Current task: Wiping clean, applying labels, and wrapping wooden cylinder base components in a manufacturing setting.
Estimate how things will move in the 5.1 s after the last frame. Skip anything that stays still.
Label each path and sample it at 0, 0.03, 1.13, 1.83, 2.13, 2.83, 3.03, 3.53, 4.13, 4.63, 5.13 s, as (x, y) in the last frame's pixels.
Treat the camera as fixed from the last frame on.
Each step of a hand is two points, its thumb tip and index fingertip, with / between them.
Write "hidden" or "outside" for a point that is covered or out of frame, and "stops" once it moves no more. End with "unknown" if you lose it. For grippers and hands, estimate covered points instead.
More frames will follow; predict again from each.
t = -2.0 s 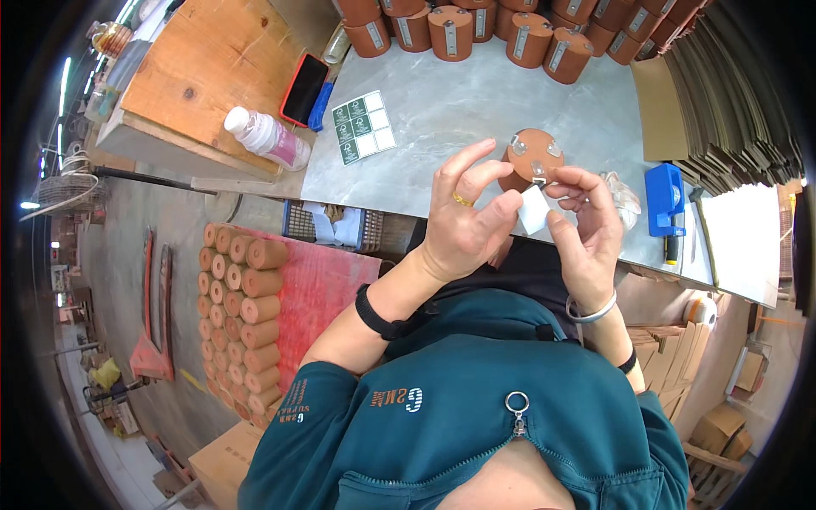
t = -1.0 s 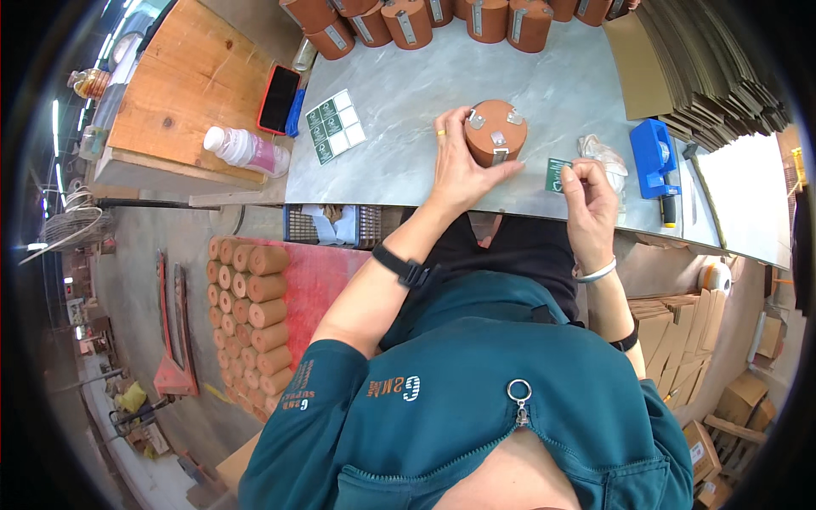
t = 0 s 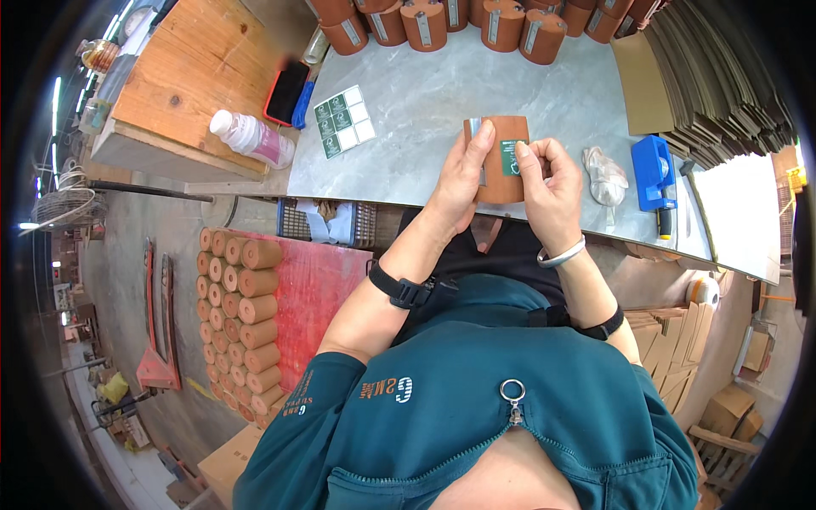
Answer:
brown cylinder with metal strips: (497, 159) (497, 158) (492, 153) (432, 188) (439, 181) (472, 158) (474, 150) (511, 140) (518, 143) (506, 137) (503, 123)
green label sticker: (511, 158) (511, 157) (460, 144) (422, 184) (432, 186) (471, 162) (472, 153) hidden hidden hidden hidden
cardboard wrapping sheet: (640, 87) (640, 87) (640, 87) (633, 79) (647, 63) (497, 153) (495, 154) (493, 179) (496, 183) (496, 100) (494, 143)
left hand: (486, 124)/(504, 129) (486, 123)/(504, 128) (450, 153)/(481, 142) (410, 194)/(439, 173) (420, 196)/(451, 166) (459, 163)/(475, 154) (467, 156)/(469, 144) (490, 174)/(491, 111) (498, 173)/(503, 117) (510, 131)/(502, 116) (512, 136)/(513, 126)

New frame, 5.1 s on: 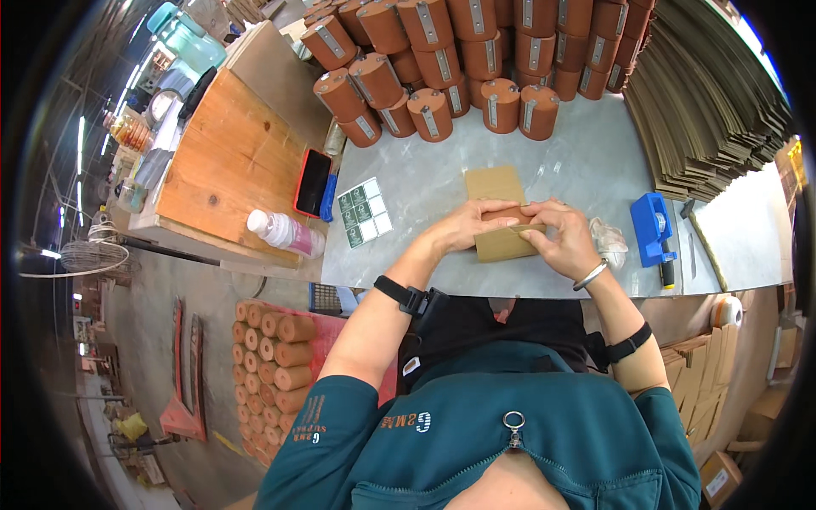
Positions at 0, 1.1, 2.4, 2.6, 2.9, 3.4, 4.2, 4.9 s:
brown cylinder with metal strips: (505, 217) (509, 221) (511, 221) (506, 221) (517, 255) (517, 237) (523, 268) (543, 252)
cardboard wrapping sheet: (501, 229) (504, 233) (505, 222) (500, 224) (511, 260) (519, 270) (506, 267) (552, 255)
left hand: (516, 222)/(518, 208) (503, 228)/(506, 217) (479, 237)/(478, 237) (500, 227)/(503, 229) (514, 252)/(517, 248) (529, 271)/(498, 218) (517, 281)/(511, 233) (552, 266)/(542, 233)
right hand: (528, 234)/(531, 228) (526, 223)/(539, 221) (485, 209)/(503, 205) (487, 204)/(507, 210) (519, 215)/(508, 236) (504, 279)/(521, 211) (540, 268)/(528, 235) (551, 277)/(565, 232)

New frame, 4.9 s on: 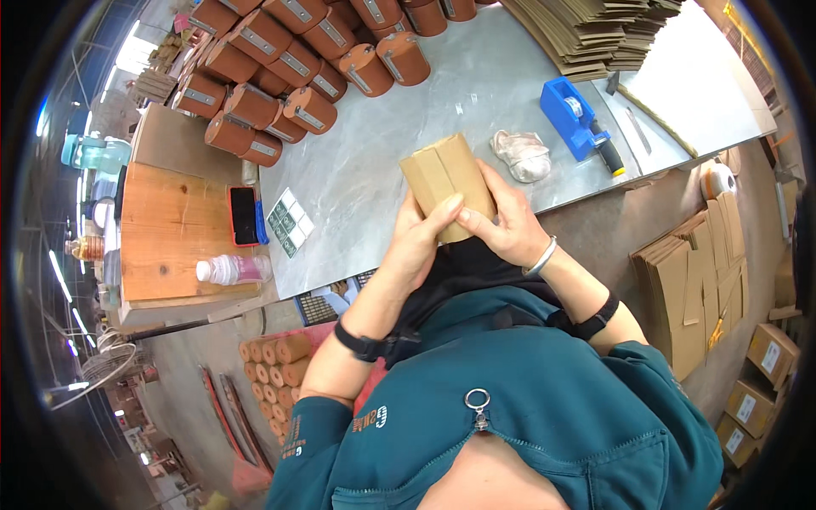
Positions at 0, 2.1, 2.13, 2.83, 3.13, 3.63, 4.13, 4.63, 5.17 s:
brown cylinder with metal strips: (447, 189) (565, 102) (565, 102) (567, 100) (570, 108) (549, 134) (479, 169) (376, 212) (325, 334)
cardboard wrapping sheet: (447, 189) (565, 102) (565, 102) (567, 100) (570, 110) (549, 134) (479, 170) (381, 225) (325, 334)
left hand: (457, 200)/(446, 170) (570, 114)/(568, 85) (570, 114)/(568, 86) (576, 117)/(568, 84) (579, 135)/(564, 91) (562, 156)/(546, 115) (448, 152)/(485, 132) (346, 232)/(377, 173) (302, 346)/(320, 315)
right hand: (460, 212)/(467, 159) (589, 116)/(590, 131) (592, 116)/(592, 130) (603, 156)/(607, 167) (584, 129)/(588, 135) (561, 136)/(586, 149) (491, 161)/(495, 131) (380, 232)/(376, 172) (362, 264)/(346, 250)

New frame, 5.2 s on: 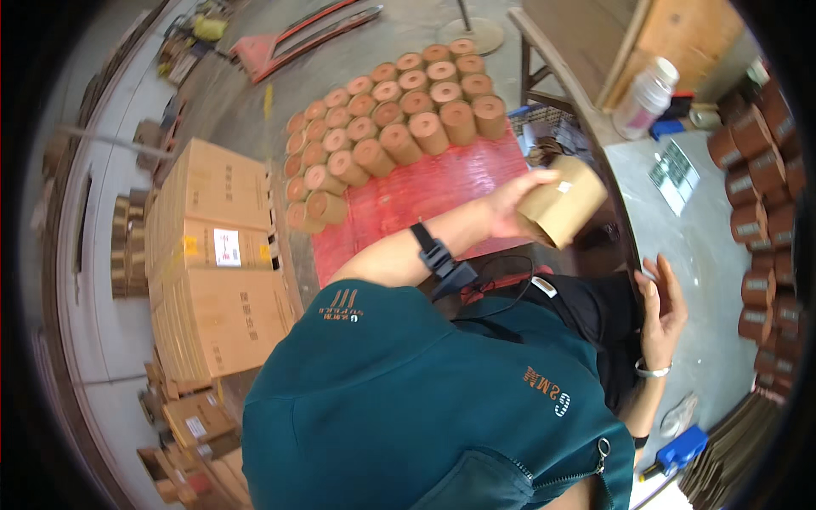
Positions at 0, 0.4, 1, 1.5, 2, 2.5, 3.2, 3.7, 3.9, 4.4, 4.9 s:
brown cylinder with metal strips: (561, 201) (384, 209) (355, 198) hidden hidden hidden hidden hidden hidden hidden hidden
cardboard wrapping sheet: (561, 201) (378, 192) (358, 209) hidden hidden hidden hidden hidden hidden hidden hidden
brown cylinder with metal strips: (750, 224) (750, 224) (750, 224) (750, 224) (750, 224) (742, 212) (696, 309) (685, 321) (680, 323) (694, 327) (695, 326)
white wiping rag: (680, 416) (680, 416) (680, 416) (680, 416) (680, 416) (672, 410) (671, 402) (707, 330) (727, 331) (666, 366) (655, 372)
left hand: (552, 172)/(577, 192) (364, 195)/(388, 195) (340, 199)/(358, 193) (339, 203)/(350, 194) (659, 223)/(658, 230) (738, 236)/(749, 187) (678, 320)/(719, 294) (664, 346)/(694, 311) (663, 345)/(692, 312) (669, 339)/(708, 306) (672, 335)/(698, 321)
right hand: (653, 284)/(660, 258) (649, 289)/(653, 273) (653, 281)/(656, 270) (657, 294)/(662, 282) (665, 381)/(680, 381) (645, 408)/(663, 405) (658, 402)/(665, 402) (686, 342)/(693, 332) (697, 342)/(706, 333) (665, 358)/(703, 348) (651, 358)/(695, 339)

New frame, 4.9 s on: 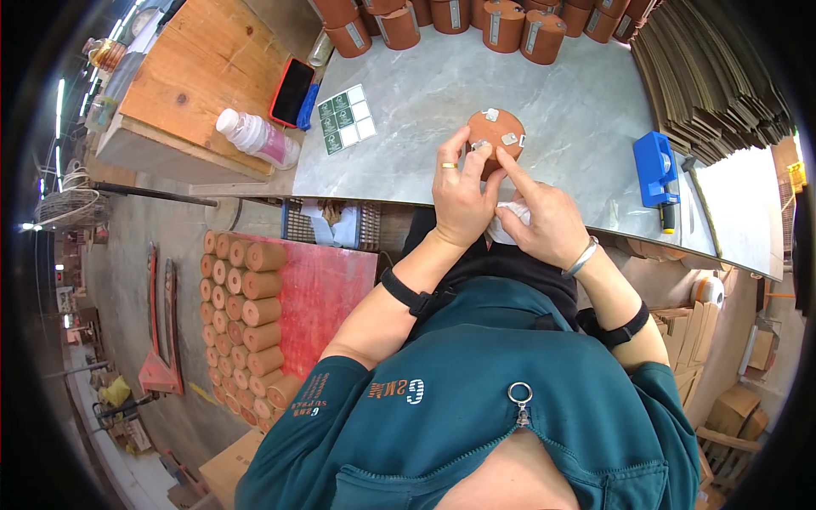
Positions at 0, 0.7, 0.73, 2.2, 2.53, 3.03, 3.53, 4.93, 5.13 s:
brown cylinder with metal strips: (495, 140) (495, 141) (495, 142) (503, 144) (512, 144) (484, 143) (501, 143) (511, 143) (511, 143)
white wiping rag: (510, 222) (506, 220) (506, 220) (525, 192) (537, 192) (578, 161) stops
black and yellow screwdriver: (667, 218) (667, 218) (667, 218) (667, 218) (667, 218) (667, 218) (683, 219) (518, 124) (511, 119)
left hand: (499, 171)/(485, 139) (486, 140)/(476, 113) (484, 137)/(477, 113) (516, 176)/(483, 119) (517, 175)/(488, 118) (509, 169)/(465, 124) (519, 170)/(475, 119) (530, 174)/(484, 119) (530, 173)/(483, 119)
right hand: (506, 212)/(503, 148) (510, 211)/(501, 149) (509, 211)/(501, 149) (533, 194)/(496, 143) (543, 190)/(508, 146) (605, 176)/(624, 155) (675, 213)/(684, 211) (539, 129)/(541, 101) (518, 116)/(525, 89)

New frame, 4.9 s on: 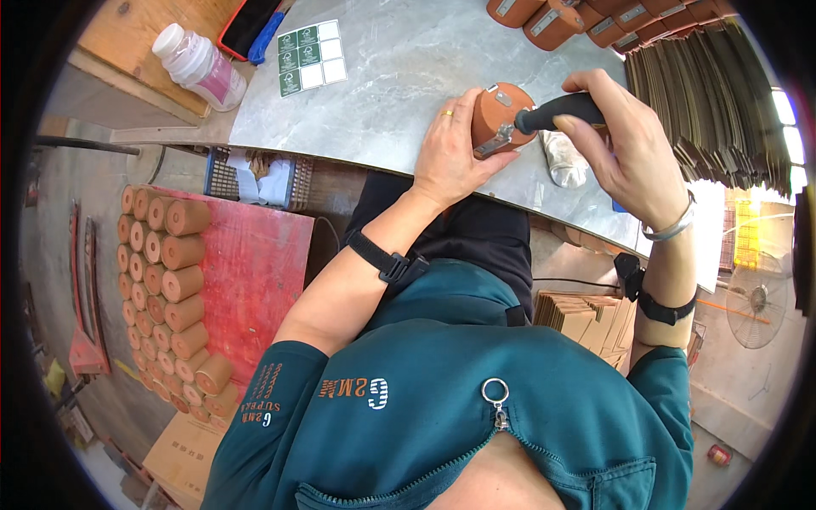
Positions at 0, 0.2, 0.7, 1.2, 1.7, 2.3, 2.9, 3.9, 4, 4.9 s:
brown cylinder with metal strips: (501, 120) (501, 119) (498, 119) (499, 117) (497, 118) (495, 116) (486, 118) (481, 96) (477, 99) (461, 104)
white wiping rag: (564, 158) (564, 158) (564, 158) (564, 158) (564, 158) (564, 158) (564, 158) (556, 144) (557, 138) (475, 158)
black and yellow screwdriver: (558, 112) (549, 103) (562, 109) (665, 222) (642, 223) (641, 223) (654, 232) stops
left hand: (513, 156)/(479, 88) (513, 155)/(478, 88) (507, 153)/(477, 87) (483, 152)/(506, 134) (475, 145)/(513, 131) (484, 128)/(460, 68) (462, 98)/(455, 80) (485, 74)/(487, 79) (450, 57)/(480, 75) (415, 72)/(491, 89)
right hand: (566, 122)/(579, 94) (545, 100)/(562, 75) (582, 115)/(571, 91) (668, 230)/(672, 223) (646, 222)/(647, 221) (646, 231)/(655, 231) (553, 178)/(574, 148) (552, 155)/(555, 139) (550, 144)/(552, 132) (467, 194)/(456, 183)

